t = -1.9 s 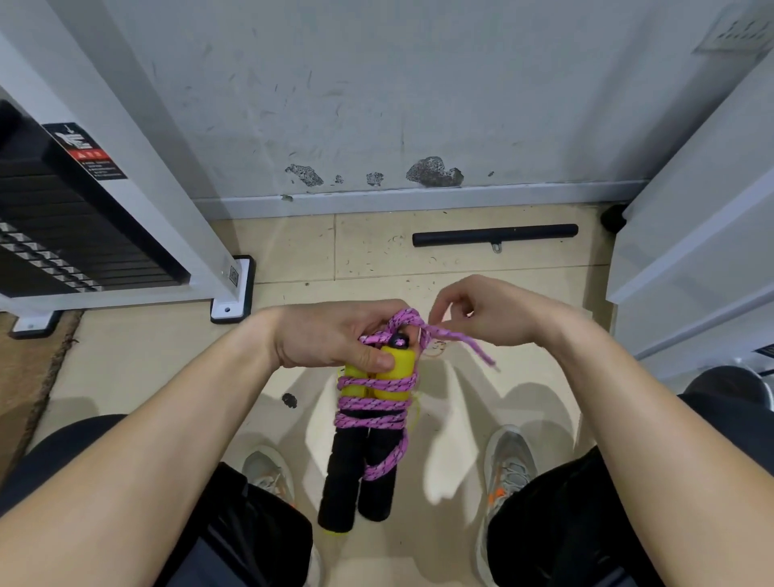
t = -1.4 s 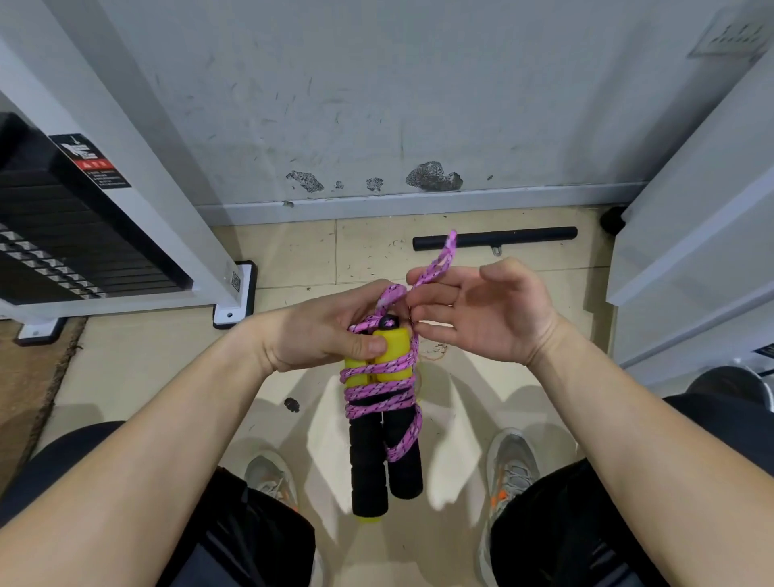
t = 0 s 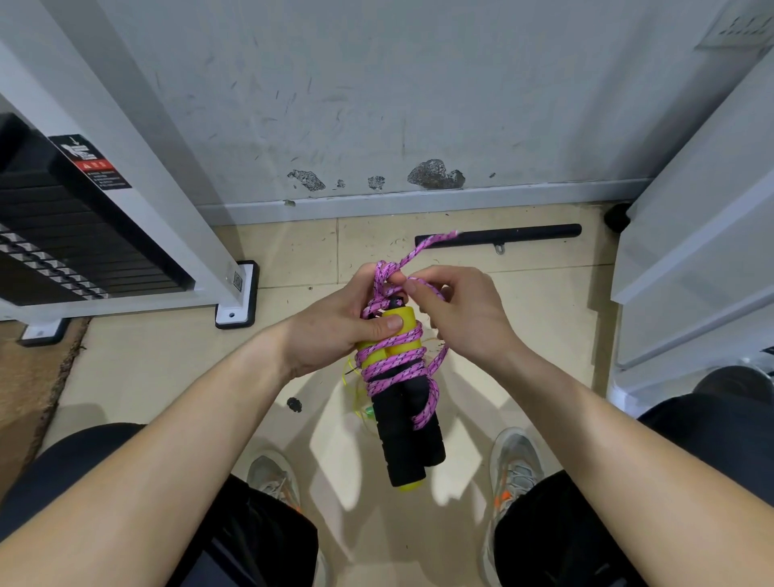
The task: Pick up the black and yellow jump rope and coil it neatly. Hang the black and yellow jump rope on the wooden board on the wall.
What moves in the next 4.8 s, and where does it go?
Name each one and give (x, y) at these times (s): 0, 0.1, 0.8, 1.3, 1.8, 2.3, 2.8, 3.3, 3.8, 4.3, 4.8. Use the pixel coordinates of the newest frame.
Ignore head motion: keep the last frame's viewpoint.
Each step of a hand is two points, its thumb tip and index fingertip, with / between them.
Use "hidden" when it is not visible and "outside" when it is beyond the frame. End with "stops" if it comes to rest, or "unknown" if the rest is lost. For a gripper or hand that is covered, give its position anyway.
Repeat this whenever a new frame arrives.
black and yellow jump rope with pink cord: (395, 369) (394, 367) (406, 387) (408, 389) (406, 392) (436, 372) (398, 355) (411, 343) (402, 291) (391, 221) outside
left hand: (397, 322)/(407, 285) (403, 318)/(406, 290) (409, 337)/(425, 307) (412, 340)/(419, 310) (417, 346)/(414, 307) (399, 272)/(398, 283) (393, 298)/(393, 295) (406, 255)/(419, 249) (390, 205)/(394, 187) (368, 132)/(381, 124) outside
right hand: (406, 276)/(399, 285) (398, 281)/(399, 298) (403, 300)/(399, 299) (417, 321)/(406, 298) (408, 308)/(411, 303) (416, 294)/(422, 287) (404, 315)/(406, 308) (407, 319)/(419, 305) (411, 225)/(406, 239) (403, 141)/(399, 145) outside

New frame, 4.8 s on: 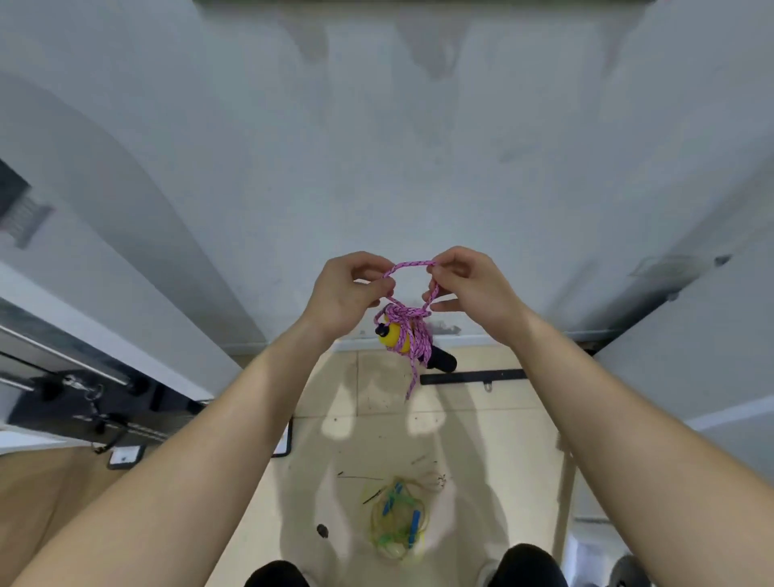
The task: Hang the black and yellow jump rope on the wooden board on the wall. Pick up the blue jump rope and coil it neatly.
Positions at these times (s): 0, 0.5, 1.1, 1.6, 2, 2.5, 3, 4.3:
black and yellow jump rope with pink cord: (410, 339) (442, 114) outside outside hidden outside outside hidden
left hand: (389, 284)/(390, 274) outside unknown
right hand: (435, 269)/(432, 274) outside unknown

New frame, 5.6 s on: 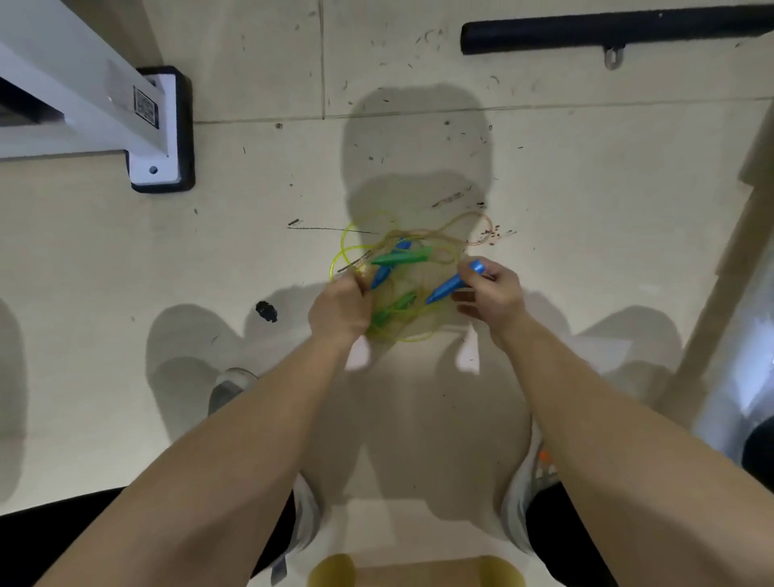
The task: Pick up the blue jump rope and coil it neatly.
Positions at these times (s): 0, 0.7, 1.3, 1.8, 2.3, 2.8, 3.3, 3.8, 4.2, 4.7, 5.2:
blue-handled jump rope: (426, 277) (520, 244) hidden hidden (547, 280) (537, 397) (412, 432) hidden hidden hidden hidden
green-handled jump rope with yellow cord: (393, 286) (423, 369) hidden outside outside hidden hidden hidden hidden hidden hidden
left hand: (363, 283)/(357, 287) (413, 263)/(395, 297) unknown
right hand: (457, 266)/(460, 272) outside/(653, 29) (479, 236)/(504, 271) unknown

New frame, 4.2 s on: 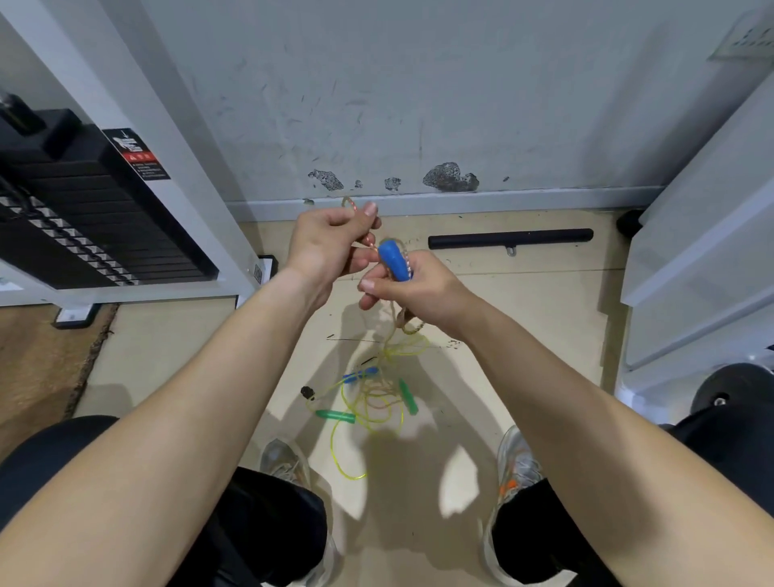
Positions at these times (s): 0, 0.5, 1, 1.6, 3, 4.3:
blue-handled jump rope: (389, 297) (430, 235) (393, 298) (412, 249) (372, 287) (428, 278)
left hand: (372, 198)/(378, 222) (366, 337)/(362, 361) (370, 171)/(387, 199) (412, 277)/(426, 303) (356, 168)/(357, 160) (382, 189)/(396, 216)
right hand: (365, 284)/(367, 294) (478, 125)/(456, 144) (397, 281)/(389, 308) (436, 154)/(434, 190) (354, 294)/(361, 300) (416, 264)/(411, 268)

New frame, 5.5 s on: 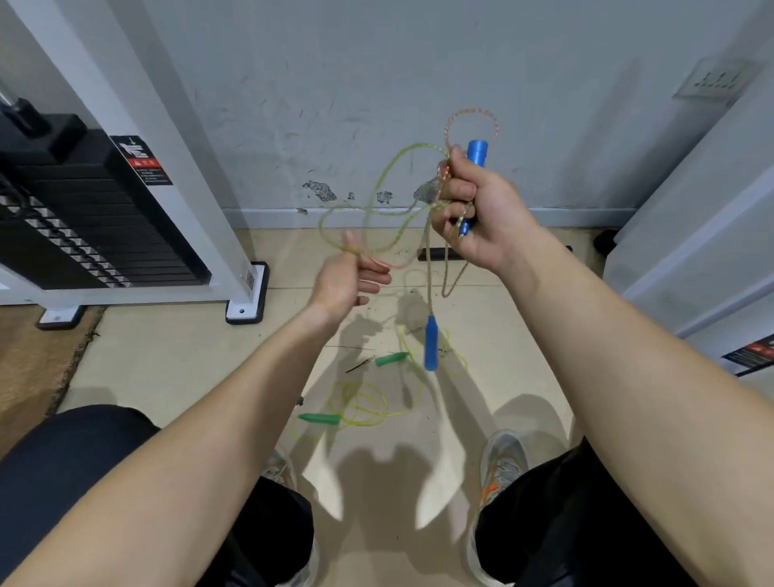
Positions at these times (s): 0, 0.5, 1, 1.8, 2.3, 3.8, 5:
blue-handled jump rope: (433, 230) (411, 277) (401, 321) (382, 302) (382, 298) (400, 332) (400, 335)
left hand: (361, 236)/(390, 270) (373, 299)/(373, 310) (352, 315)/(361, 312) (402, 271)/(411, 290) (378, 296)/(391, 278) (408, 310)/(419, 324) (410, 303)/(424, 319)
right hand: (451, 151)/(455, 175) (458, 189)/(460, 229) (495, 292)/(492, 297) (388, 307)/(375, 290) (411, 285)/(413, 295) (415, 288)/(423, 292) (412, 280)/(433, 292)

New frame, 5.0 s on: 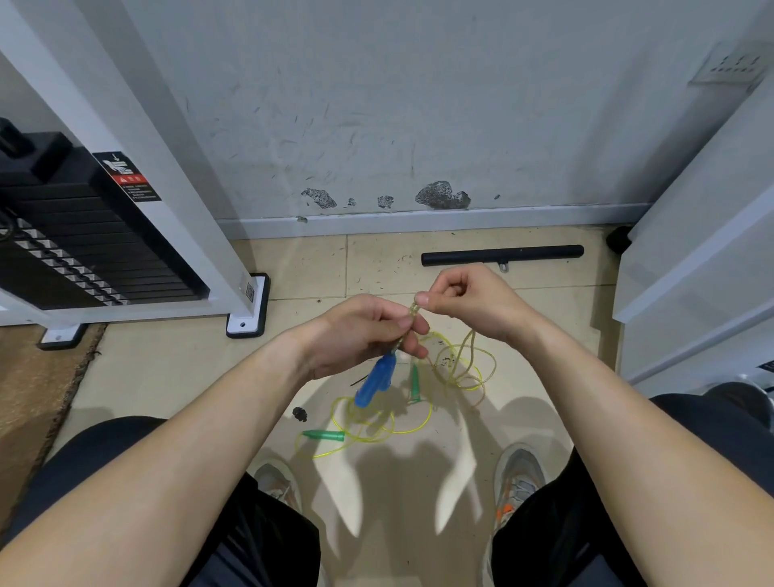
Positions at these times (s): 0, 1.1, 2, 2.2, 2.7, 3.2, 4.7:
blue-handled jump rope: (399, 357) (397, 319) (406, 329) (403, 355) (415, 347) (403, 309) (402, 342)
left hand: (410, 321)/(424, 341) (366, 288)/(371, 281) (379, 305)/(379, 287) (383, 326)/(388, 304) (388, 317)/(397, 304) (371, 295)/(373, 280) (383, 328)/(379, 302)
right hand: (411, 296)/(435, 308) (381, 332)/(380, 322) (411, 336)/(428, 347) (416, 325)/(423, 335) (415, 303)/(412, 320) (403, 325)/(382, 310) (411, 316)/(403, 338)

